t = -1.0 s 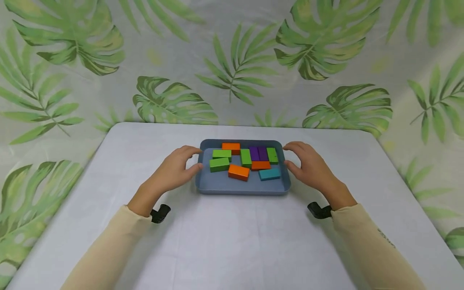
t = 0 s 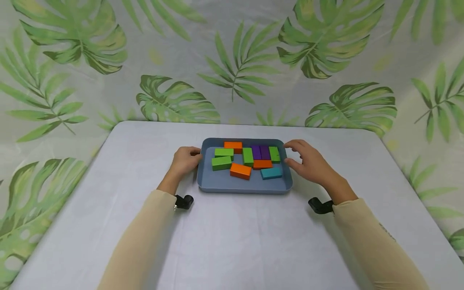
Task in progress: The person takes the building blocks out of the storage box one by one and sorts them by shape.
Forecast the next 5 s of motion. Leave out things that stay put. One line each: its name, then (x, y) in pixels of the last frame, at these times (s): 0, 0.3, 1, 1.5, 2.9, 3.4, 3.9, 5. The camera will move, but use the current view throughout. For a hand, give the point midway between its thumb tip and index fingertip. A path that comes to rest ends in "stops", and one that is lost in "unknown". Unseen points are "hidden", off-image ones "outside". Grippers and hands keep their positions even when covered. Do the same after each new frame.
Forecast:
right hand: (286, 154) (286, 155) (285, 154) (284, 153) (251, 162) (242, 167) (240, 172) (238, 166)

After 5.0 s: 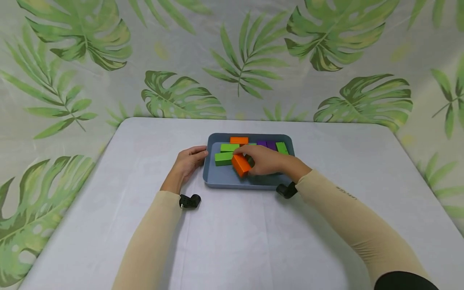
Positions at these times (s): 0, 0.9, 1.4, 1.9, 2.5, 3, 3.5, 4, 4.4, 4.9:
orange rectangular block: (241, 165) (266, 145) (274, 144) (288, 138) (301, 140) (304, 139) (305, 142) stops
right hand: (244, 163) (267, 143) (276, 142) (290, 137) (303, 138) (305, 138) (306, 141) (307, 143) stops

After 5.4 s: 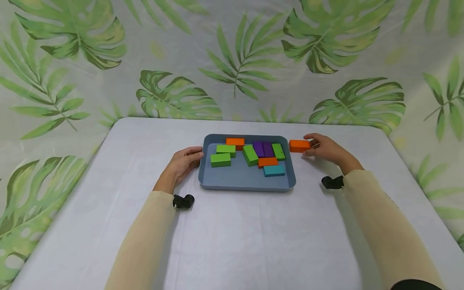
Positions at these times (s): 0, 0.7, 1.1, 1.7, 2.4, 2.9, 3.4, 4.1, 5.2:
orange rectangular block: (235, 143) (235, 143) (235, 143) (235, 143) (234, 143) (231, 144) (231, 142) (242, 139) (291, 147)
right hand: (305, 146) (302, 136) (274, 135) (245, 145) (240, 145) (238, 146) (238, 144) (250, 141) (297, 149)

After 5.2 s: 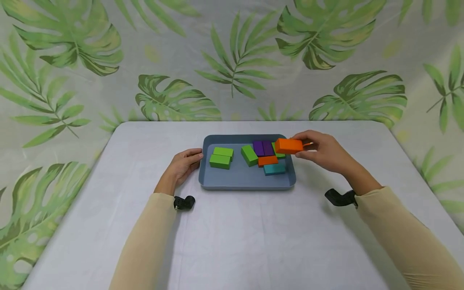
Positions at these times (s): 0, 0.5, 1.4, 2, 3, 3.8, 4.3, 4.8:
orange rectangular block: (289, 146) (319, 140) (328, 142) (322, 143) stops
right hand: (296, 147) (324, 142) (334, 142) (327, 143) (325, 143) (326, 139) (322, 128) (306, 129)

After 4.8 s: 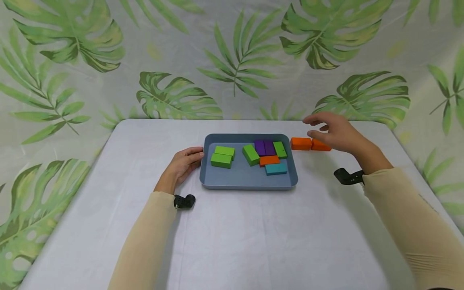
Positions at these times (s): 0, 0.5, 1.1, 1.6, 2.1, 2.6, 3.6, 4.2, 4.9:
green rectangular block: (251, 155) (251, 155) (251, 155) (250, 155) (246, 156) (246, 155) (249, 150) (255, 145) (276, 138)
right hand: (308, 129) (284, 134) (259, 145) (253, 152) (250, 154) (252, 155) (254, 149) (261, 145) (283, 138)

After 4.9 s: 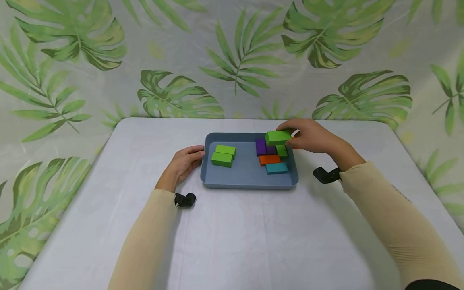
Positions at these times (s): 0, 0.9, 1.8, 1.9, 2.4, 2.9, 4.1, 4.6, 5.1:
green rectangular block: (278, 138) (321, 145) (306, 157) stops
right hand: (285, 137) (326, 145) (311, 157) (311, 157) (310, 156) (309, 155) (320, 142) (305, 131) (263, 131)

